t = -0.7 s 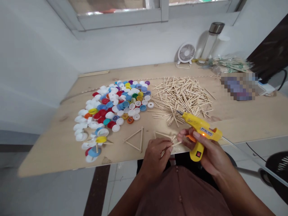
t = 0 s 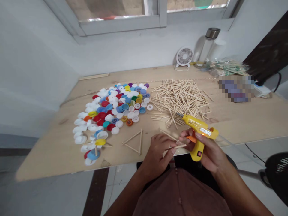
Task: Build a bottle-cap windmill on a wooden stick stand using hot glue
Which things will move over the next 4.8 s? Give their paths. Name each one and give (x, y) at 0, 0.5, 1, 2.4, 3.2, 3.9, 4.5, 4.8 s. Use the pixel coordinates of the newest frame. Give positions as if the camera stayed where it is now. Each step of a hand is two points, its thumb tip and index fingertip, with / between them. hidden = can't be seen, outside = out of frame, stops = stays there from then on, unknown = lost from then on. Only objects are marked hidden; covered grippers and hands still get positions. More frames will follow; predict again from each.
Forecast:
yellow hot glue gun: (200, 129) (200, 128) (199, 128) (197, 128) (192, 126) (189, 132) (185, 141) (185, 140)
wooden stick: (176, 148) (174, 148) (161, 135) (162, 133) (163, 134) (164, 131) (160, 131) (165, 132)
left hand: (174, 148)/(180, 151) (172, 150)/(177, 151) (158, 137)/(160, 135) (158, 135)/(160, 135) (160, 136)/(161, 134) (162, 135)/(164, 133) (169, 139)/(169, 143) (165, 135)/(168, 134)
right hand: (195, 134)/(191, 133) (196, 131)/(192, 132) (194, 132)/(189, 133) (192, 132)/(187, 132) (186, 129)/(182, 129) (182, 137)/(178, 134) (172, 146)/(174, 142) (174, 144)/(175, 143)

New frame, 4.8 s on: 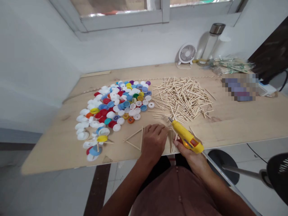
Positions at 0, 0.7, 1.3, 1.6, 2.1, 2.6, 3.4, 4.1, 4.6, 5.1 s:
yellow hot glue gun: (187, 138) (189, 136) (191, 137) (192, 137) (192, 137) (194, 136) (193, 139) (191, 140) stops
wooden stick: (166, 130) hidden hidden hidden (169, 131) (167, 130) (163, 133) (159, 137) stops
left hand: (166, 133)/(169, 132) (169, 133)/(170, 133) (169, 133)/(170, 132) (170, 134)/(171, 133) (166, 132)/(169, 130) (163, 131)/(167, 130) (170, 128)/(171, 131) (173, 130)/(171, 134) stops
right hand: (175, 142)/(177, 141) (176, 141)/(179, 136) (180, 137)/(179, 133) (178, 137)/(176, 134) (179, 139)/(180, 137) (180, 139)/(182, 136) (177, 142)/(179, 140) stops

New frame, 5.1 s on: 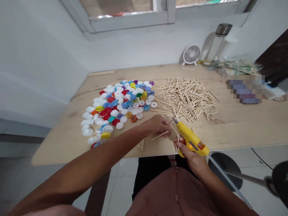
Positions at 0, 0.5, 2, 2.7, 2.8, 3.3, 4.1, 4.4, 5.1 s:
yellow hot glue gun: (192, 140) (192, 140) (191, 140) (191, 140) (191, 140) (191, 140) (189, 138) (189, 138) (213, 142)
wooden stick: (160, 136) (160, 135) (159, 134) (159, 132) (158, 130) (157, 132) (167, 131) stops
left hand: (173, 131)/(171, 133) (172, 132)/(172, 132) (173, 132)/(171, 131) (171, 131)/(171, 131) (171, 131)/(171, 130) (171, 133)/(172, 130) (164, 134)/(169, 130) stops
right hand: (176, 142)/(179, 140) (177, 143)/(179, 141) (177, 143)/(179, 141) (176, 143)/(179, 140) (176, 142)/(179, 140) (177, 142)/(179, 139) (176, 141)/(178, 138) (177, 140)/(178, 137) (200, 143)/(199, 137)

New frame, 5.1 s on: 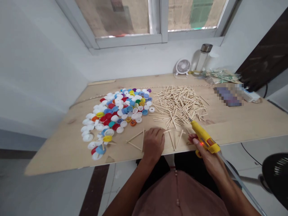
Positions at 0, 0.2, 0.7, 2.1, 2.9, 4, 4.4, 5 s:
yellow hot glue gun: (204, 137) (208, 141) (200, 145) (186, 129) (185, 130) (182, 141) stops
right hand: (193, 139)/(192, 135) (196, 141)/(194, 138) (190, 148)/(189, 148) (178, 134)/(177, 129) (177, 135)/(176, 130) (178, 144)/(180, 147) (179, 144)/(184, 150) (179, 144)/(184, 150)

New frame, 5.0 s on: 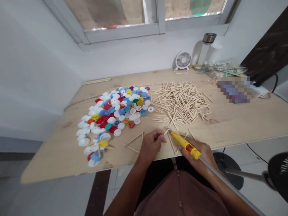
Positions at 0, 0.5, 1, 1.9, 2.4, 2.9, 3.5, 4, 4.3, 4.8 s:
yellow hot glue gun: (185, 145) (193, 143) (221, 129) (222, 125) stops
right hand: (181, 148)/(186, 154) (188, 145)/(193, 151) (217, 134)/(222, 132) (192, 139)/(191, 139) (183, 136)/(185, 138) (184, 135)/(183, 138) (181, 134)/(182, 138) (176, 134)/(177, 138) (174, 136)/(175, 138) (173, 136)/(173, 137)

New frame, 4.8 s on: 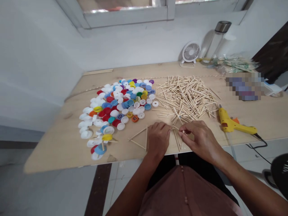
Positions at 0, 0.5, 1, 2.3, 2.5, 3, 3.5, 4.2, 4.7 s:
wooden stick: hidden hidden hidden hidden hidden (196, 126) (180, 153) (182, 165) (185, 183)
left hand: (170, 130)/(171, 131) (170, 130)/(171, 132) (169, 132)/(172, 130) (173, 147)/(176, 143) (172, 148)/(175, 144) (170, 151)/(175, 145) (186, 153)/(187, 152) (184, 166)/(188, 172) (184, 181)/(193, 187)
right hand: (181, 132)/(180, 134) (180, 133)/(179, 134) (178, 134)/(179, 134) (189, 124)/(192, 128) (184, 125)/(186, 127) (206, 137)/(206, 140) (197, 162)/(195, 164) (193, 172)/(193, 183) (196, 170)/(195, 178)

